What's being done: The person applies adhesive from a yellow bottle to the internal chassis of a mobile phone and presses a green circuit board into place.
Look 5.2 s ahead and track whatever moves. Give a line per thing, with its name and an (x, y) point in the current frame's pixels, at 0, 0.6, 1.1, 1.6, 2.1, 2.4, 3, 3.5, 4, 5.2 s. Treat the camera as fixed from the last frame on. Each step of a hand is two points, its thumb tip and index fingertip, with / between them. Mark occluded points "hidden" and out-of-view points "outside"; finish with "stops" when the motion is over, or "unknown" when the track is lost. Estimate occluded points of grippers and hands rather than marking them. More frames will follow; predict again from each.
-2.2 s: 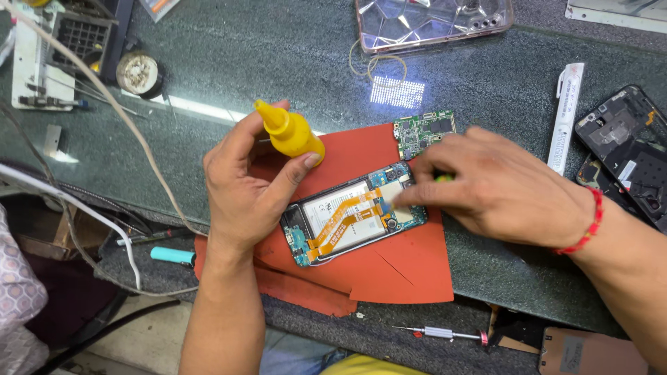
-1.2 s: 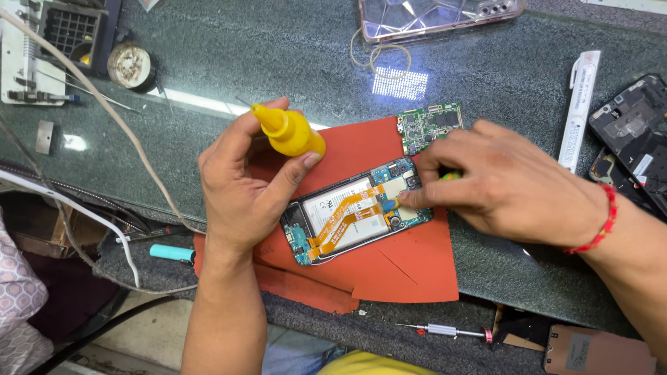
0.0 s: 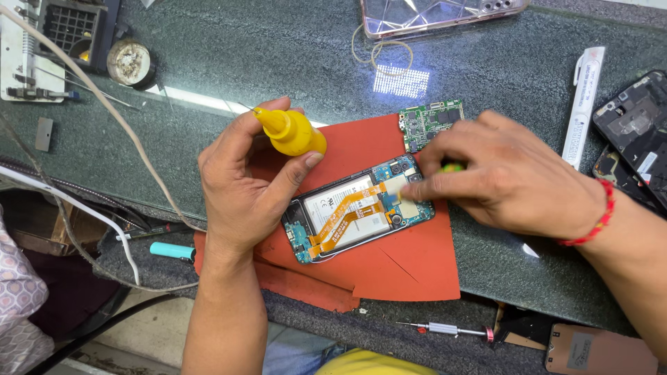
yellow squeeze bottle with needle tip: (292, 132) (293, 133) (293, 130) (296, 130) (296, 131) (295, 131) (299, 144) (299, 142) (327, 146) (342, 130)
green and blue toothbrush: (438, 175) (439, 181) (437, 169) (440, 176) (438, 171) (441, 176) (443, 179) (443, 165) (468, 123) (471, 124)
left hand: (314, 152)/(286, 102) (315, 151)/(288, 106) (317, 151)/(288, 108) (319, 151)/(292, 107) (319, 151)/(292, 107) (317, 149)/(290, 107) (323, 160)/(301, 110) (325, 160)/(300, 110) (321, 153)/(332, 111) (342, 141)/(358, 105)
right hand: (440, 199)/(405, 198) (444, 197)/(407, 197) (446, 198)/(407, 195) (447, 199)/(410, 195) (446, 200)/(411, 196) (443, 199)/(410, 194) (445, 203)/(409, 197) (451, 200)/(409, 196) (466, 122)/(452, 109) (462, 130)/(450, 112)

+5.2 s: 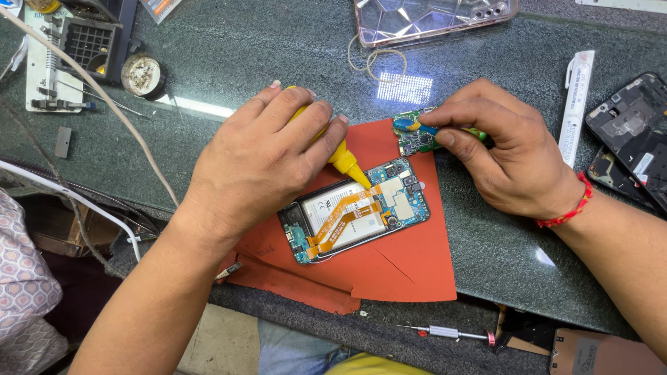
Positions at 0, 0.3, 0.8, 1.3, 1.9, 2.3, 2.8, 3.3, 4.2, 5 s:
yellow squeeze bottle with needle tip: (325, 141) (324, 141) (256, 140) (262, 152) (253, 147) (239, 136) (263, 150) (265, 145) (259, 149) (260, 149)
green and blue toothbrush: (448, 131) (447, 133) (428, 183) (428, 183) (424, 182) (422, 184) (424, 178) (420, 173) (431, 181) (432, 176)
left hand: (326, 150)/(339, 116) (326, 150)/(339, 117) (279, 148)/(251, 104) (290, 161)/(254, 123) (281, 156)/(245, 119) (267, 145)/(228, 113) (286, 163)/(252, 129) (291, 160)/(259, 129) stops
right hand: (441, 137)/(428, 121) (440, 138)/(427, 123) (428, 211)/(402, 202) (426, 206)/(394, 198) (427, 201)/(398, 200) (423, 205)/(397, 201) (421, 200)/(396, 198) (422, 201)/(399, 202) (432, 204)/(402, 200) (436, 203)/(406, 196)

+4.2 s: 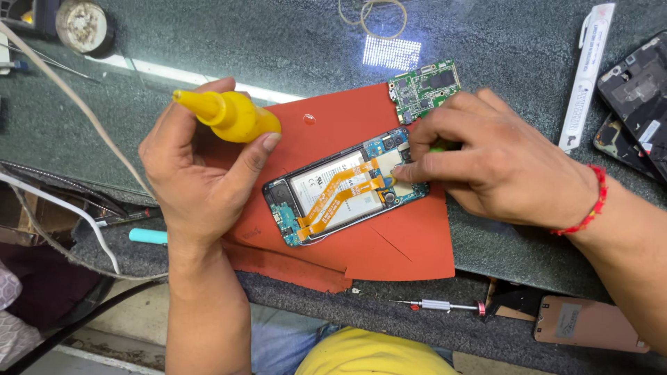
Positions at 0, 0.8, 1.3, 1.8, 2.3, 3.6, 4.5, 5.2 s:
yellow squeeze bottle with needle tip: (233, 116) (234, 116) (236, 118) (237, 118) (240, 120) (238, 119) (235, 134) (224, 133)
green and blue toothbrush: (434, 153) (436, 148) (433, 153) (433, 141) (431, 156) (428, 149) (425, 158) (412, 163)
left hand: (272, 132)/(227, 86) (274, 134)/(230, 85) (277, 134)/(231, 86) (278, 134)/(233, 91) (278, 133)/(234, 95) (276, 133)/(230, 95) (268, 167)/(192, 95) (320, 277)/(301, 273)
right hand: (433, 178)/(401, 175) (437, 178)/(406, 171) (435, 182)/(404, 176) (436, 176)/(407, 173) (436, 178)/(405, 177) (435, 178)/(401, 174) (426, 174)/(409, 171) (416, 179)/(395, 179)

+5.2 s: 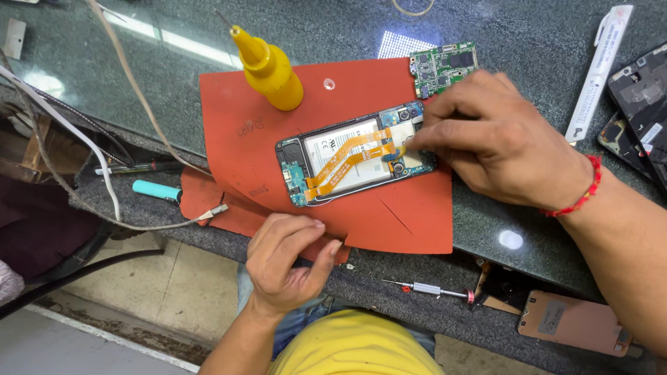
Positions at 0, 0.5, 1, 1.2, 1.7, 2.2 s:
green and blue toothbrush: (436, 131) (437, 123) (458, 92) (457, 96) (454, 99) (482, 67)
left hand: (333, 238)/(316, 229) (337, 240)/(320, 230) (368, 147)/(366, 120) (382, 161)/(382, 132) (350, 144)/(324, 145) (318, 206)/(291, 212)
right hand: (436, 149)/(418, 144) (438, 151)/(417, 143) (451, 100)/(444, 89) (447, 107)/(436, 92) (442, 116)/(436, 100) (473, 74)/(466, 57)

